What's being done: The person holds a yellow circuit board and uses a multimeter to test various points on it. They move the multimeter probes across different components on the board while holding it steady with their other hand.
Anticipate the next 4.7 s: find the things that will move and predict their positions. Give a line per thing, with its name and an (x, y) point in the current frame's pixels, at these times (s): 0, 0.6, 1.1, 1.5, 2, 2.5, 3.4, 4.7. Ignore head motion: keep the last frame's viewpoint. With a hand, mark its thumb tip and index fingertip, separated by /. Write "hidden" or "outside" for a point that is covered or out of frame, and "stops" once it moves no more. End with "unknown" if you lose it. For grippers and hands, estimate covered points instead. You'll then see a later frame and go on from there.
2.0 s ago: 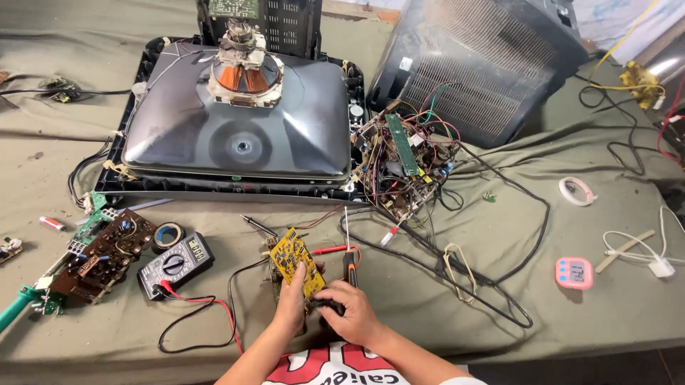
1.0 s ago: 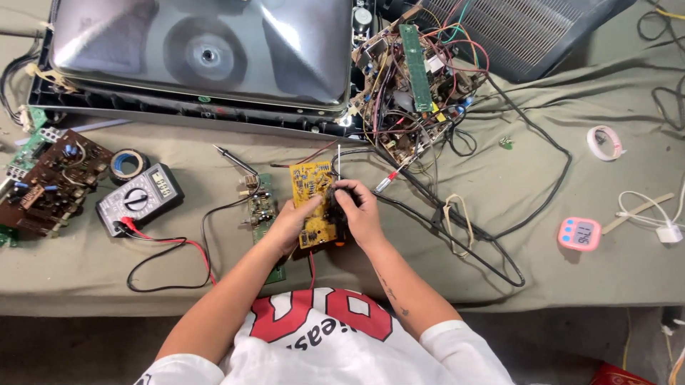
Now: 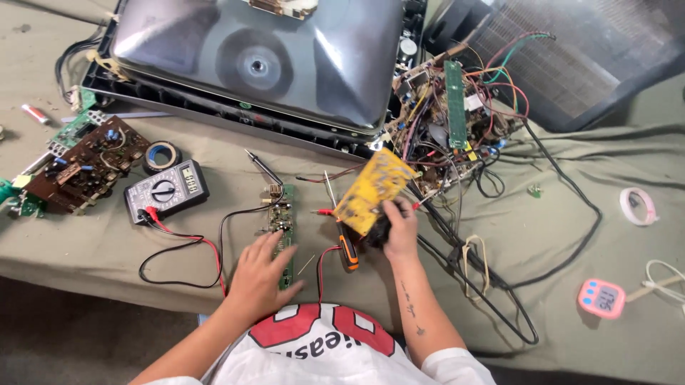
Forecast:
yellow circuit board: (375, 191) (379, 191) (378, 190) (372, 187) (334, 174) (326, 170) (302, 170) (310, 173)
black cloth: (379, 230) (378, 231) (379, 230) (375, 224) (350, 203) (350, 205) (336, 191) (353, 194)
long green circuit board: (281, 235) (270, 224) (246, 199) stops
black multimeter probe: (263, 167) (277, 171) (222, 149) stops
left hand: (302, 283)/(294, 247) (253, 255)/(253, 230) (237, 230)/(231, 208) (302, 217)/(299, 196) (329, 173)/(328, 174) (319, 170)/(318, 182) (306, 173)/(299, 164) (318, 175)/(315, 166)
right hand: (385, 203)/(388, 200) (387, 199)/(394, 205) (390, 200)/(394, 206) (380, 196)/(385, 196) (340, 184)/(342, 183) (350, 179)/(349, 180) (323, 187)/(333, 175) (341, 188)/(347, 178)

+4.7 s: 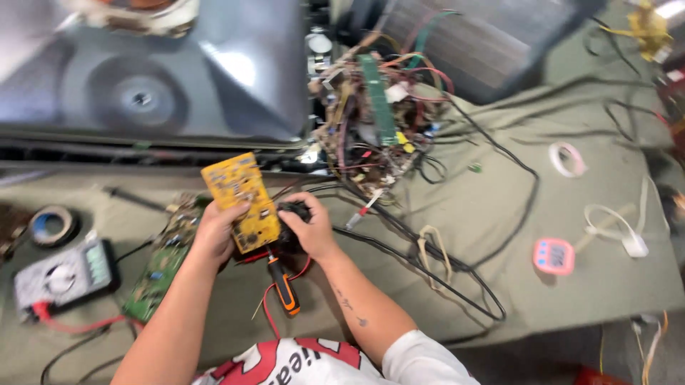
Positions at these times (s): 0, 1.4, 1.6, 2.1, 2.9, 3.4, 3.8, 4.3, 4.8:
yellow circuit board: (243, 202) (249, 200) (249, 199) (254, 201) (258, 202) (263, 204) (260, 206) (259, 205) (274, 204)
black cloth: (293, 216) (293, 218) (288, 226) (292, 223) (296, 216) (301, 216) (299, 215) (298, 217) (311, 211)
left hand: (251, 203)/(248, 193) (245, 206)/(249, 193) (248, 201)/(249, 190) (263, 201)/(258, 192) (266, 202)/(262, 193) (271, 206)/(269, 199) (268, 206)/(267, 197) (269, 206)/(265, 199) (278, 207)/(275, 197)
right hand: (278, 214)/(283, 201) (285, 212)/(289, 205) (290, 208)/(289, 204) (282, 214)/(281, 210) (282, 211)/(285, 207) (286, 209)/(289, 205) (284, 208)/(287, 204) (282, 209)/(286, 206) (295, 204)/(298, 200)

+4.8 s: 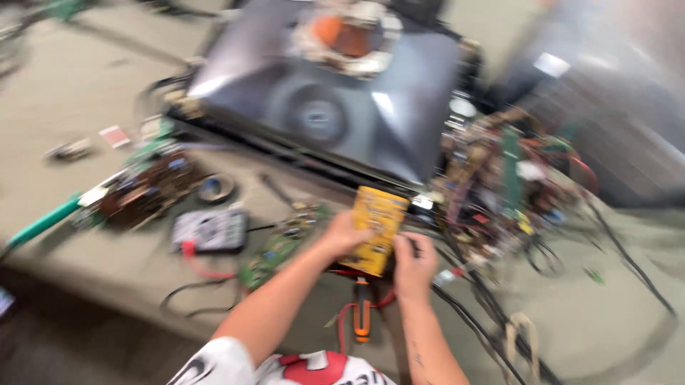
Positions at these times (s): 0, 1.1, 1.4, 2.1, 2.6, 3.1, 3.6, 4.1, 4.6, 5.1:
yellow circuit board: (375, 231) (373, 234) (376, 237) (376, 234) (371, 229) (367, 224) (361, 219) stops
black cloth: (410, 249) (405, 249) (410, 247) (406, 249) (398, 248) (401, 246) (389, 250) (398, 247) (389, 251) (395, 248)
left hand: (379, 235)/(376, 224) (377, 238)/(376, 233) (378, 241)/(377, 239) (377, 235)/(378, 235) (378, 231)/(375, 229) (374, 225)/(371, 219) (369, 219)/(366, 212) stops
right hand: (398, 238)/(401, 235) (399, 235)/(402, 233) (401, 233)/(404, 231) (399, 231)/(402, 232) (389, 236)/(394, 233) (400, 233)/(402, 231) (376, 242)/(381, 240) (390, 236)/(391, 235) (377, 243)/(380, 243) (381, 241)/(385, 240)

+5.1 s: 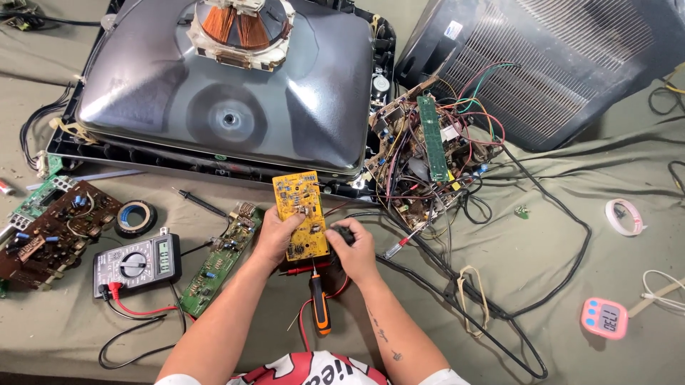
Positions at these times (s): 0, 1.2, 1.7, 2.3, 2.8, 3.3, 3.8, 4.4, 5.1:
right hand: (325, 233)/(329, 231) (314, 237)/(322, 245) (328, 233)/(330, 229) (330, 232)/(332, 230) (327, 232)/(332, 228) (339, 226)/(342, 227) (323, 238)/(326, 235) (321, 235)/(331, 226) (321, 239)/(332, 238)

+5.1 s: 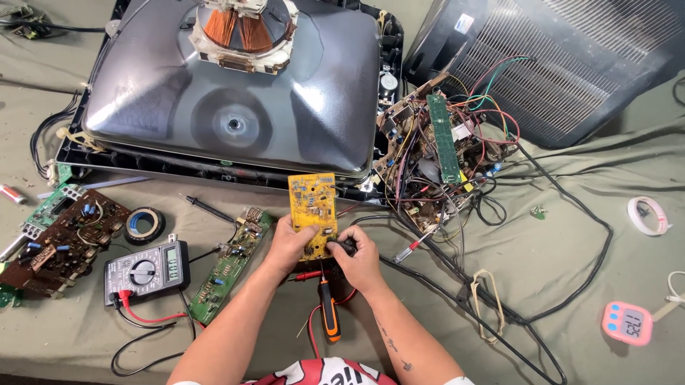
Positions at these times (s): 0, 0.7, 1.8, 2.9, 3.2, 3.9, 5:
right hand: (328, 244)/(340, 241) (327, 246)/(338, 242) (331, 241)/(345, 226) (324, 248)/(337, 227) (324, 245)/(336, 225) (325, 243)/(337, 222) (318, 248)/(331, 226)

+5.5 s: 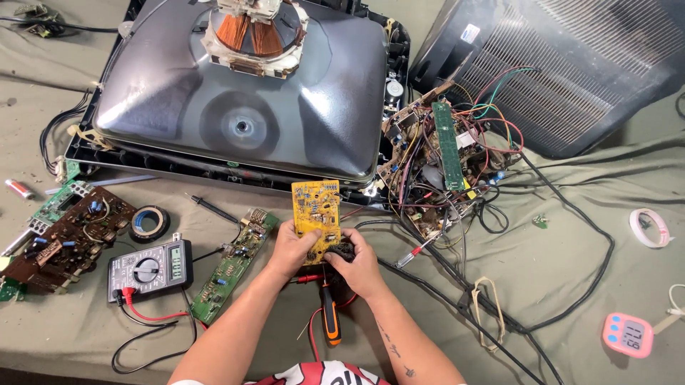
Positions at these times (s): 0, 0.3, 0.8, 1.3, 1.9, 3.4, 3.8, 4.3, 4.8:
yellow circuit board: (317, 221) (319, 224) (317, 222) (315, 223) (292, 208) (276, 204) (294, 209) stops
black cloth: (341, 251) (342, 251) (341, 253) (338, 254) (407, 232) (375, 235) stops
orange and black screwdriver: (327, 307) (327, 307) (327, 307) (327, 307) (327, 307) (346, 296) (357, 269) (363, 261) (357, 263)
left hand: (324, 229)/(322, 226) (324, 231)/(323, 230) (324, 228)/(321, 228) (322, 228)/(318, 227) (300, 212)/(294, 208) (281, 201)/(281, 203) (304, 211)/(305, 215) (298, 210)/(304, 212) (299, 211)/(300, 210)
right hand: (322, 253)/(331, 232) (322, 254)/(329, 235) (322, 256)/(330, 238) (321, 259)/(327, 240) (391, 219)/(411, 209) (340, 279)/(341, 280) (350, 251)/(341, 255) (355, 242)/(348, 231) (360, 235)/(364, 224)

